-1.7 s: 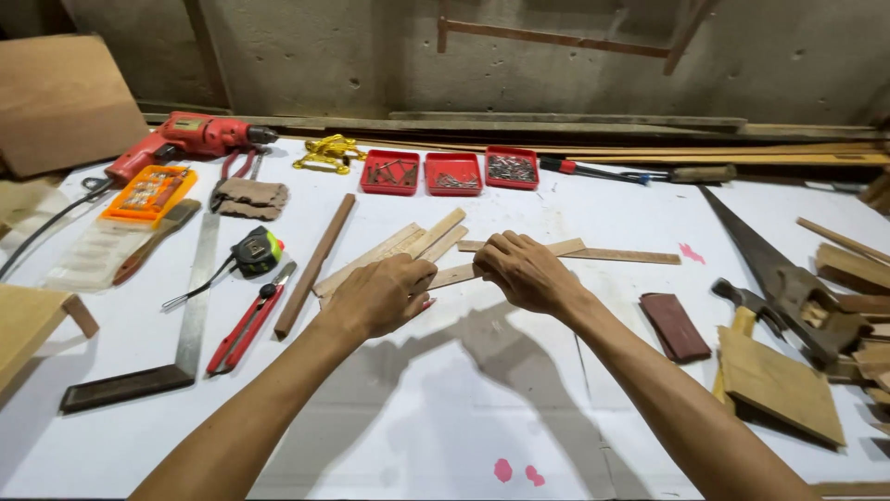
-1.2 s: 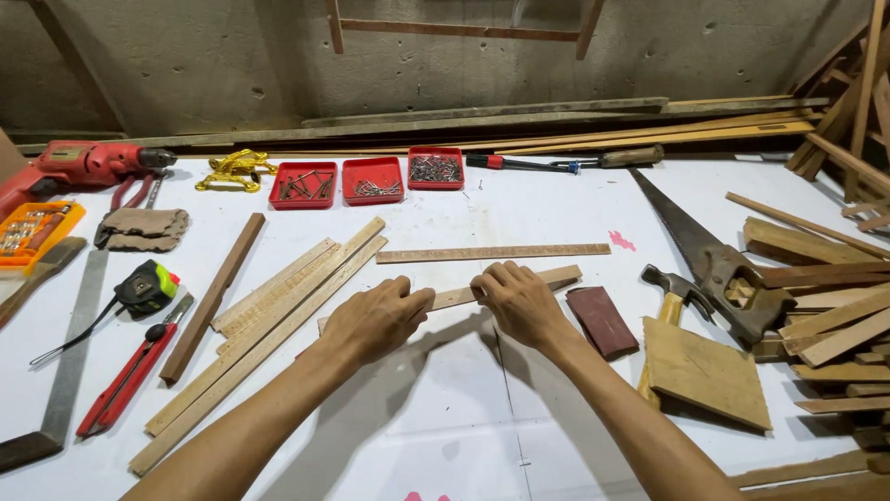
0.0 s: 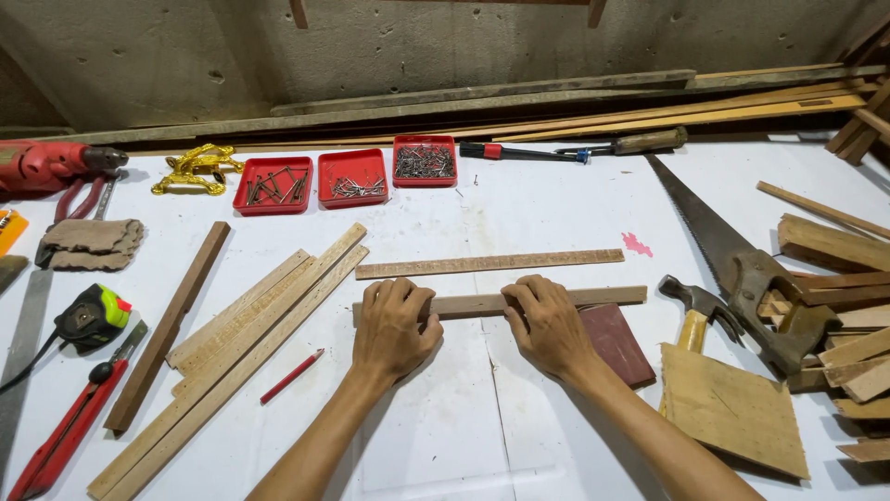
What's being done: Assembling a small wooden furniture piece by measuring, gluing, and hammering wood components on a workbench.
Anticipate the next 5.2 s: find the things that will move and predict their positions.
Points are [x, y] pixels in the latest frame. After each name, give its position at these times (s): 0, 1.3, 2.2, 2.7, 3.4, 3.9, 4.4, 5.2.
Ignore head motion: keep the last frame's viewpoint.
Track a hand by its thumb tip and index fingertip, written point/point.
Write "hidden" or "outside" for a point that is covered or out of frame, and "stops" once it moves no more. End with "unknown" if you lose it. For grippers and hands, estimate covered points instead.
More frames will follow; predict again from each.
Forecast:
left hand: [432, 320]/[428, 304] [435, 319]/[429, 311] [436, 342]/[435, 320] [451, 316]/[419, 267] [445, 325]/[425, 324] [439, 341]/[437, 314] [417, 284]/[412, 262] [442, 189]/[438, 194]
right hand: [507, 311]/[508, 296] [504, 314]/[503, 310] [492, 316]/[492, 310] [497, 303]/[500, 264] [488, 326]/[493, 308] [490, 332]/[485, 301] [470, 261]/[470, 238] [456, 188]/[462, 184]

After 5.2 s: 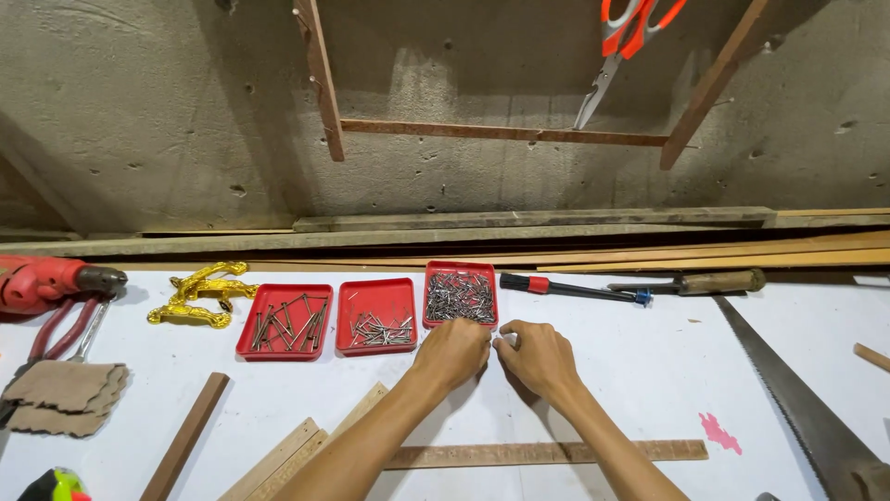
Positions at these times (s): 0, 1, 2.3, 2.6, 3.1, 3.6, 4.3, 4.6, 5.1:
short wooden strip: [264, 466] [264, 466] [264, 466] [264, 466] [264, 466] [238, 478] [231, 486] [295, 499] outside
small metal nail: [494, 338] [471, 445] hidden hidden outside stops
left hand: [485, 343]/[478, 347] [463, 455]/[466, 440] outside outside outside outside outside outside outside
right hand: [500, 341]/[506, 332] [483, 462]/[478, 452] outside outside outside [240, 474]/[239, 460] [232, 498]/[233, 483] outside outside

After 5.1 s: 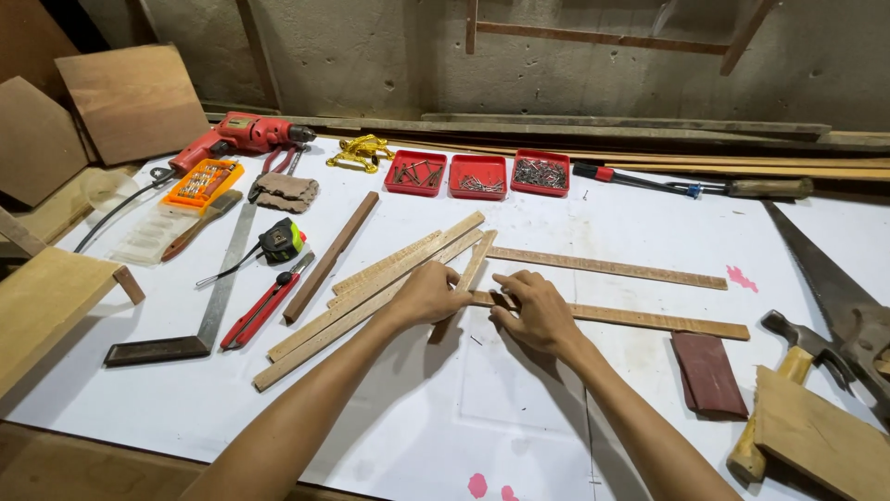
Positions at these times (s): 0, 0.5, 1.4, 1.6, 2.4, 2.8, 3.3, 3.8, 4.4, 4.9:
short wooden strip: [463, 284] [490, 264] stops
small metal nail: [476, 340] [476, 340] [476, 340] [476, 340] [476, 340] [476, 340] [476, 340] [476, 340] [476, 340] [484, 313]
left hand: [468, 301]/[460, 294] [484, 276]/[481, 280] [480, 294]/[472, 290] [482, 292]/[474, 299] [486, 288]/[480, 299] [487, 296]/[480, 298] [486, 299]/[478, 309] [489, 303]/[474, 317] [474, 309]/[466, 311] [448, 331]/[445, 331]
right hand: [495, 309]/[498, 274] [497, 307]/[497, 298] [495, 315]/[496, 301] [490, 314]/[497, 303] [497, 314]/[503, 307] [495, 317]/[504, 311] [495, 319]/[504, 312] [495, 317]/[504, 309] [499, 323]/[504, 322] [477, 337]/[483, 336]

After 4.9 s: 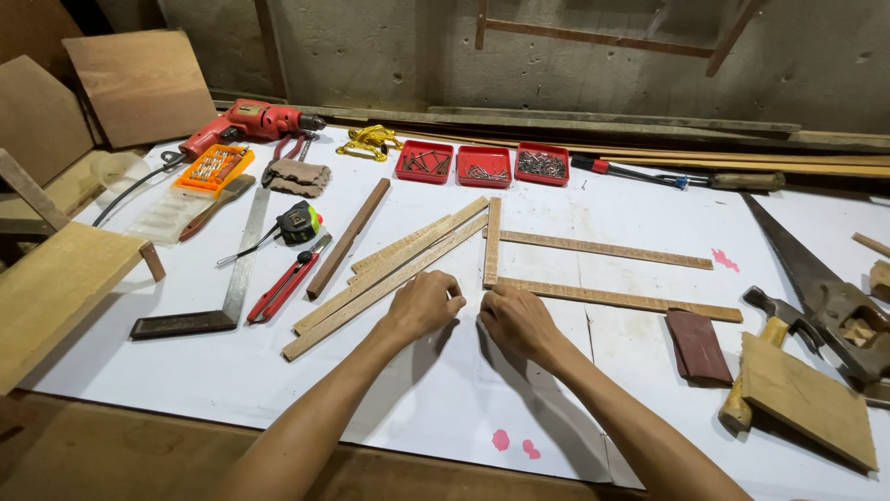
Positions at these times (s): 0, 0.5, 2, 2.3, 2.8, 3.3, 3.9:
small metal nail: [499, 290] [500, 267] [493, 274] [494, 276] hidden hidden hidden
left hand: [460, 307]/[455, 307] [485, 291]/[487, 278] [490, 282]/[482, 282] [493, 282]/[481, 285] [502, 264]/[482, 280] [650, 302]/[628, 298] [790, 325]/[768, 312]
right hand: [486, 313]/[492, 312] [506, 267]/[504, 262] [497, 284]/[495, 282] [496, 287]/[494, 285] [520, 276]/[517, 267] [700, 317]/[696, 301] [857, 352]/[852, 335]

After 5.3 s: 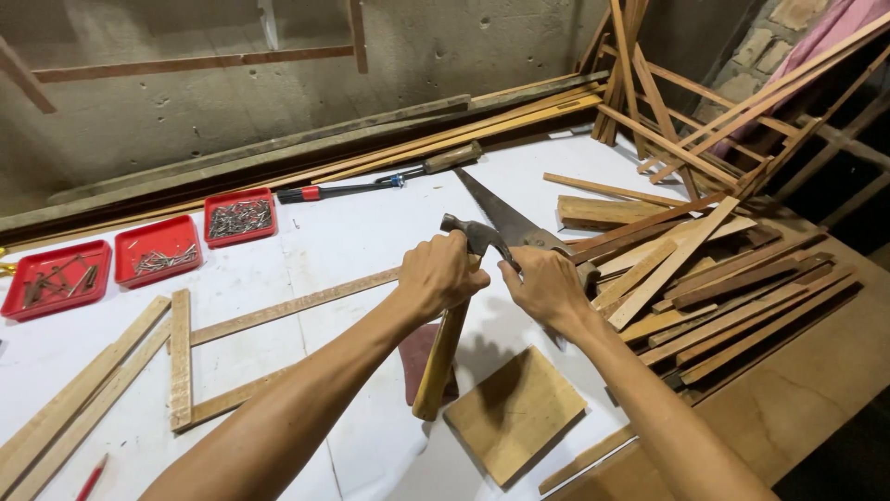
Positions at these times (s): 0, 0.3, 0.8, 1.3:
claw hammer: [452, 317] [382, 349] [126, 475] outside
left hand: [476, 275]/[457, 269] [417, 297]/[392, 297] [179, 397]/[146, 411] [27, 483]/outside
right hand: [505, 266]/[515, 275] [443, 279]/[445, 248] [208, 372]/[192, 335] [143, 447]/[121, 410]

